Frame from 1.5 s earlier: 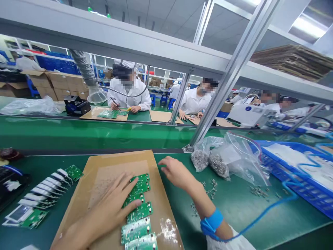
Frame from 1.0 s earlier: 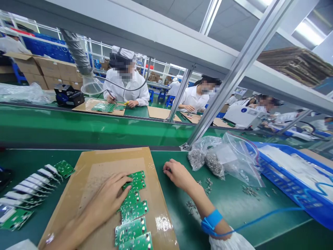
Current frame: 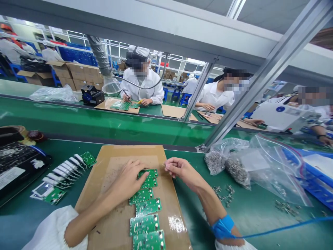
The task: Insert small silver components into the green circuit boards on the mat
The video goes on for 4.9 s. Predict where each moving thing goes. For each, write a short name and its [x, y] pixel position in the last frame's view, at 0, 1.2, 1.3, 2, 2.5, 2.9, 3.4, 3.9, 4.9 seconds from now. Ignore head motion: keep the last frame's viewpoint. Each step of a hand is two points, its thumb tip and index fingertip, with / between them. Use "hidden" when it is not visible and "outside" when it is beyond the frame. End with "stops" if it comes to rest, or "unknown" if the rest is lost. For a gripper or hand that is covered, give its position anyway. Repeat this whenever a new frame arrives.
small silver component: [165, 165] [156, 172] [157, 171] [156, 171] [156, 173] [156, 173] [156, 171] [155, 172] hidden
left hand: [148, 172]/[151, 170] [146, 175]/[148, 177] [146, 175]/[147, 177] [146, 175]/[148, 178] [145, 176]/[147, 178] [145, 177]/[149, 176] [155, 170]/[154, 172] [150, 172]/[151, 172] [136, 180]/[144, 179]
right hand: [165, 164]/[165, 165] [160, 172]/[158, 172] [160, 172]/[159, 172] [159, 172]/[157, 172] [159, 172]/[158, 173] [159, 173]/[158, 173] [158, 171]/[158, 172] [155, 171]/[159, 176] [179, 173]/[178, 174]

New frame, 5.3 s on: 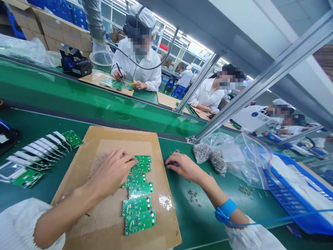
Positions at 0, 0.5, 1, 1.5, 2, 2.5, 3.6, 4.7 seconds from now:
small silver component: [165, 165] [149, 168] [148, 169] [151, 165] [147, 164] [151, 165] hidden hidden
left hand: [128, 164]/[137, 164] [147, 169]/[149, 170] [145, 168]/[147, 172] [139, 168]/[142, 167] [144, 164]/[143, 167] [124, 169]/[137, 170] [120, 174]/[134, 173] [139, 178]/[140, 183]
right hand: [170, 165]/[165, 166] [150, 167]/[149, 168] [149, 169]/[148, 172] [150, 164]/[154, 172] [145, 164]/[148, 171] [153, 166]/[155, 170] [175, 154]/[171, 154] [141, 179]/[143, 178]

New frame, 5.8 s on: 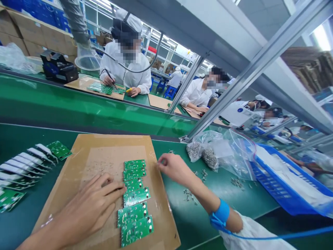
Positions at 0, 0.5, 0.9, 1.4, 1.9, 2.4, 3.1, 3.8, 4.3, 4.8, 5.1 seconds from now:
small silver component: hidden hidden hidden hidden hidden [139, 167] [138, 190] [148, 193] hidden hidden hidden
left hand: [114, 198]/[127, 193] [118, 195]/[132, 187] [125, 184]/[138, 180] [122, 178]/[131, 177] [123, 177]/[131, 176] [136, 177]/[138, 176] [140, 192]/[139, 201] [112, 210]/[133, 205] [109, 210]/[133, 205] [111, 207]/[131, 200] [113, 204]/[130, 200]
right hand: [163, 167]/[160, 168] [175, 166]/[173, 169] [177, 172]/[172, 173] [169, 150]/[164, 147] [159, 152]/[158, 151] [145, 161]/[144, 158] [141, 187]/[140, 190] [155, 195]/[155, 202] [165, 169]/[161, 167] [165, 155]/[161, 153] [166, 149]/[161, 147]

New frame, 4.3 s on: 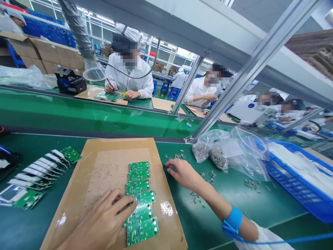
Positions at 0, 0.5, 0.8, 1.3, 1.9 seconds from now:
left hand: [116, 209]/[138, 205] [118, 207]/[136, 201] [120, 204]/[135, 201] [121, 205]/[135, 202] [138, 215]/[142, 221]
right hand: [170, 170]/[165, 168] [169, 156]/[166, 155] [170, 150]/[165, 149] [164, 154]/[162, 153] [144, 206]/[149, 214]

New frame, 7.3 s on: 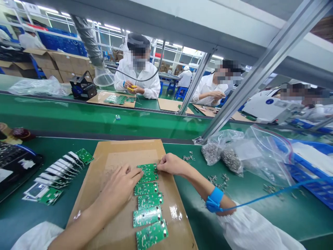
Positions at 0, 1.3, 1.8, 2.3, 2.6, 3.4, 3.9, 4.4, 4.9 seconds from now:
small silver component: hidden hidden [216, 205] [206, 201] [185, 190] [151, 174] [150, 172] [145, 168] [145, 174]
left hand: [129, 179]/[143, 173] [137, 178]/[148, 175] [137, 179]/[146, 174] [140, 180]/[147, 175] [141, 180]/[149, 177] [148, 176]/[150, 176] [145, 176]/[149, 177] [144, 171]/[146, 170] [144, 174]/[144, 176]
right hand: [159, 169]/[165, 170] [188, 185]/[185, 186] [219, 204]/[216, 204] [206, 203]/[208, 204] [186, 189]/[184, 190] [153, 173]/[154, 173] [148, 170]/[149, 171] [144, 169]/[146, 168] [144, 172]/[144, 179]

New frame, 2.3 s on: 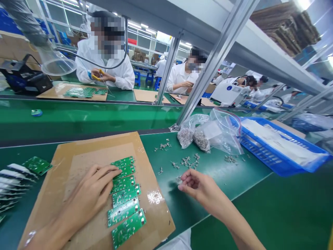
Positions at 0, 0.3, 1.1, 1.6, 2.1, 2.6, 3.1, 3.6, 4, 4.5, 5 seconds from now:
small silver component: [179, 183] [160, 177] [123, 170] [122, 169] [115, 166] [115, 172] [113, 166] [117, 157] [127, 165] [119, 174] [134, 170]
left hand: [112, 179]/[122, 172] [112, 179]/[123, 174] [119, 174]/[123, 173] [115, 175]/[122, 174] [114, 169]/[118, 168] [114, 173]/[114, 174] [112, 165]/[117, 164] [106, 162]/[111, 164] [112, 170]/[116, 163] [114, 174]/[118, 176] [101, 186]/[121, 180]
right hand: [178, 185]/[180, 185] [161, 176]/[160, 178] [124, 169]/[126, 168] [118, 167]/[122, 168] [112, 168]/[116, 166] [112, 171]/[115, 178] [109, 166]/[111, 165] [116, 159]/[120, 154] [127, 169]/[129, 162] [116, 174]/[122, 178] [136, 172]/[139, 173]

